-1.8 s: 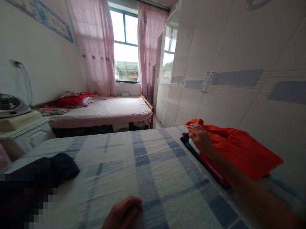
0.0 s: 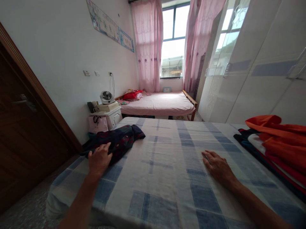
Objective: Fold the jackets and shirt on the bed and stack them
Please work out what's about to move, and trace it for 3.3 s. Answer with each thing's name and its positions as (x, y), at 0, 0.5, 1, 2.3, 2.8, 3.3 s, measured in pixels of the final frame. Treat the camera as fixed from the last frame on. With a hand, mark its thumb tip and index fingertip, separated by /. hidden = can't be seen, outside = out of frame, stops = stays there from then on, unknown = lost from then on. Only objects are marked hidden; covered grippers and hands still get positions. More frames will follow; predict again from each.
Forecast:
dark navy shirt with red and green pattern: (114, 141) (147, 126) (182, 161) (181, 180) (188, 183) (173, 156)
left hand: (113, 151)/(113, 144) (149, 99)/(150, 97) (165, 128)/(167, 131) (121, 190)/(126, 165) unknown
right hand: (205, 158)/(202, 153) (205, 158)/(201, 154) (208, 158)/(203, 146) (251, 180)/(242, 171) (261, 165)/(257, 163) (205, 126)/(204, 118)

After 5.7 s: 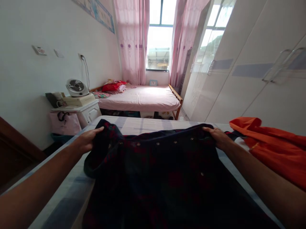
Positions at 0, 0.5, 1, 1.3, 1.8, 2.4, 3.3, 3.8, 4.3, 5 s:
dark navy shirt with red and green pattern: hidden (154, 131) (161, 164) (155, 161) (150, 177) (157, 181) (129, 147) (129, 205) (129, 205) (145, 188)

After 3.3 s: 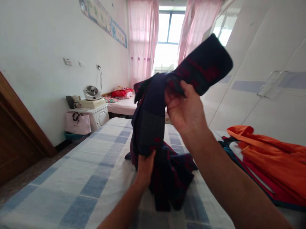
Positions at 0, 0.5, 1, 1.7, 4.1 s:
dark navy shirt with red and green pattern: (155, 130) (151, 169) (151, 169) (160, 161) (166, 158)
left hand: (156, 147)/(154, 143) (110, 194)/(122, 172) (102, 155)/(101, 152) (123, 136)/(123, 136) (102, 117)/(101, 112)
right hand: (181, 81)/(174, 77) (239, 180)/(238, 175) (188, 147)/(188, 145) (225, 142)/(223, 141) (226, 127)/(222, 127)

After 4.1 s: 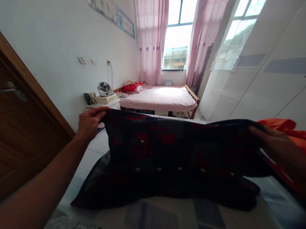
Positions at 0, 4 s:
left hand: (109, 113)/(108, 108) (102, 186)/(114, 175)
right hand: (254, 122)/(247, 122) (270, 215)/(253, 197)

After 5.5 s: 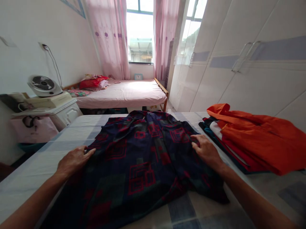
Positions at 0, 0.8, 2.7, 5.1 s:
left hand: (94, 148)/(89, 151) (89, 156)/(87, 151) outside/(71, 218) (74, 186)/(79, 171)
right hand: (194, 145)/(191, 140) (199, 139)/(199, 134) outside/(249, 218) (208, 147)/(208, 144)

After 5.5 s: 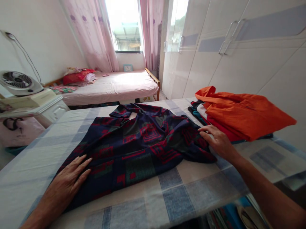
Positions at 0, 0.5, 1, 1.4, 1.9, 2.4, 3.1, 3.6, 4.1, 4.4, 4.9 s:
dark navy shirt with red and green pattern: (134, 146) (139, 145) (144, 146) (148, 144) (143, 148) (140, 146) (141, 150) (140, 149) (142, 147) (138, 149) (136, 150)
left hand: (86, 171)/(94, 160) (130, 155)/(132, 146) (174, 120)/(173, 115) (169, 110)/(170, 109) (115, 153)/(126, 144) (136, 146)/(140, 145) (82, 172)/(89, 164) (86, 168)/(92, 159) (89, 160)/(94, 152) (88, 132)/(92, 128) (92, 125)/(91, 127)
right hand: (201, 134)/(198, 132) (205, 147)/(202, 145) (206, 148)/(203, 147) (206, 148)/(203, 147) (205, 148)/(203, 147) (205, 148)/(203, 146) (202, 146)/(199, 145) (199, 129)/(196, 127) (199, 120)/(198, 121) (182, 114)/(183, 110) (167, 111)/(168, 111)

